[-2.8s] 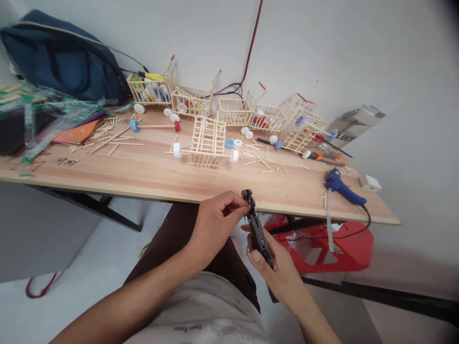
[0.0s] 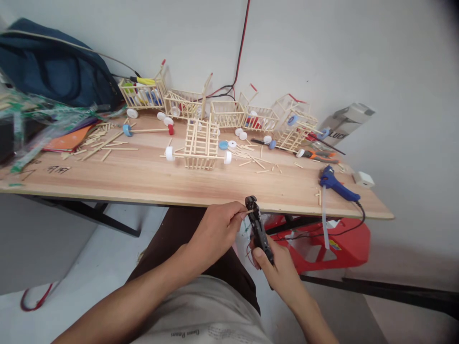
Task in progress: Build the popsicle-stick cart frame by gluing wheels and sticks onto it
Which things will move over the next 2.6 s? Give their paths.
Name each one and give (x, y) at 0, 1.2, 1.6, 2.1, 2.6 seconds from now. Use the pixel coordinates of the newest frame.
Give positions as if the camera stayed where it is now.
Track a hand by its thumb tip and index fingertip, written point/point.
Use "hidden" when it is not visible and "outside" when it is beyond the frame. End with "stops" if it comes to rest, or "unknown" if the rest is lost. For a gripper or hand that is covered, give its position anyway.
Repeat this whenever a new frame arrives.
black cutting pliers: (258, 230) (259, 231) (261, 232) (266, 232) (309, 189)
short wooden stick: (250, 212) (250, 213) (252, 214) (257, 214) (237, 208)
left hand: (244, 213)/(251, 222) (243, 215)/(250, 224) (247, 216)/(255, 221) (251, 215)/(257, 222) (246, 208)/(238, 215)
right hand: (253, 246)/(253, 253) (253, 246)/(256, 256) (253, 246)/(256, 260) (256, 243)/(261, 261) (299, 199)/(309, 206)

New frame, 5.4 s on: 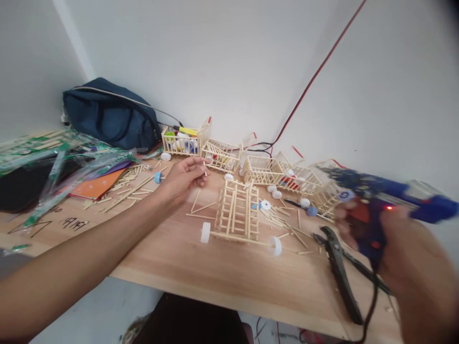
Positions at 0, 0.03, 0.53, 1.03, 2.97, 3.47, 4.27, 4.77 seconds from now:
blue hot glue gun: (384, 199) (360, 193) (276, 187) (273, 191) stops
short wooden stick: (205, 169) (205, 170) (209, 171) (211, 172) (209, 171) (209, 170) (209, 171) (224, 159)
left hand: (210, 169)/(209, 164) (211, 169)/(209, 164) (213, 170)/(212, 164) (215, 172)/(213, 166) (214, 171)/(212, 165) (214, 170)/(211, 164) (214, 169)/(211, 166) (231, 155)/(226, 155)
right hand: (361, 210)/(335, 203) (353, 203)/(323, 198) (284, 196)/(270, 211) (276, 202)/(281, 227) (273, 203)/(282, 220) unknown

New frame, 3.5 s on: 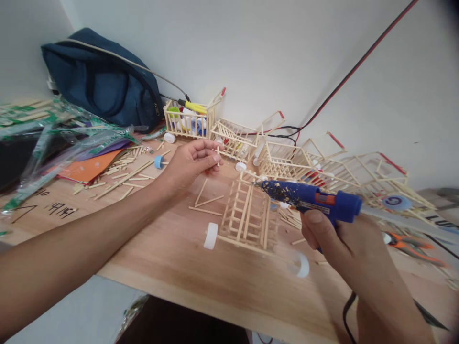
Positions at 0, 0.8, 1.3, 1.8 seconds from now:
short wooden stick: (218, 157) (218, 157) (240, 143) (249, 163)
left hand: (224, 158)/(221, 149) (224, 156)/(221, 152) (249, 137)/(242, 138) (253, 155)/(250, 156)

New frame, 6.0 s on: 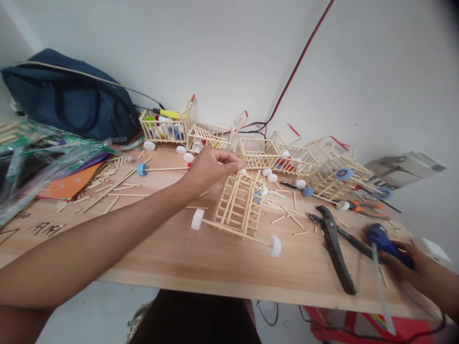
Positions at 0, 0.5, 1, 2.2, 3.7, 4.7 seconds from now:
short wooden stick: (240, 170) (237, 169) (237, 170) (234, 175) stops
left hand: (246, 166)/(242, 169) (245, 165)/(240, 170) (243, 166)/(242, 168) (234, 181)/(235, 176) (236, 184)/(232, 179) (233, 184)/(232, 179)

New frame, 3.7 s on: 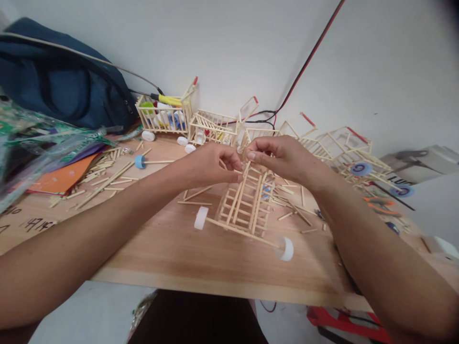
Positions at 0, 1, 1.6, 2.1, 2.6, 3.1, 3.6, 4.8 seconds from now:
short wooden stick: (242, 173) (241, 171) (241, 167) (241, 168) (242, 169) (243, 169) (244, 169) (235, 164)
left hand: (243, 179)/(239, 173) (240, 179)/(238, 173) (238, 168)/(241, 172) (234, 171)/(241, 173) (233, 172)/(242, 174) (234, 172)/(242, 174) (241, 170)/(243, 175) (232, 167)/(236, 163)
right hand: (245, 156)/(252, 164) (252, 156)/(253, 165) (249, 153)/(253, 164) (251, 158)/(255, 165) (254, 161)/(256, 166) (253, 159)/(257, 167) (267, 143)/(260, 156) (271, 181)/(263, 185)

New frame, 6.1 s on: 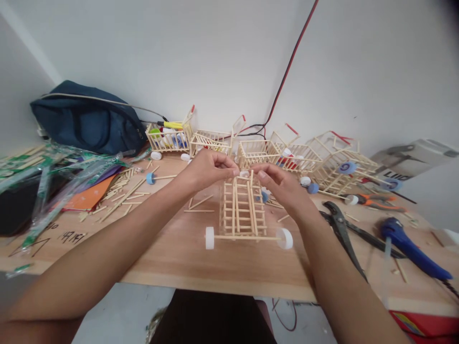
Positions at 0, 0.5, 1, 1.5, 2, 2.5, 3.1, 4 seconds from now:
right hand: (256, 173)/(251, 173) (252, 187)/(247, 177) (252, 189)/(247, 177) (251, 188)/(247, 177) (251, 189)/(247, 177) (251, 189)/(247, 177) (260, 218)/(243, 202) (250, 227)/(238, 213)

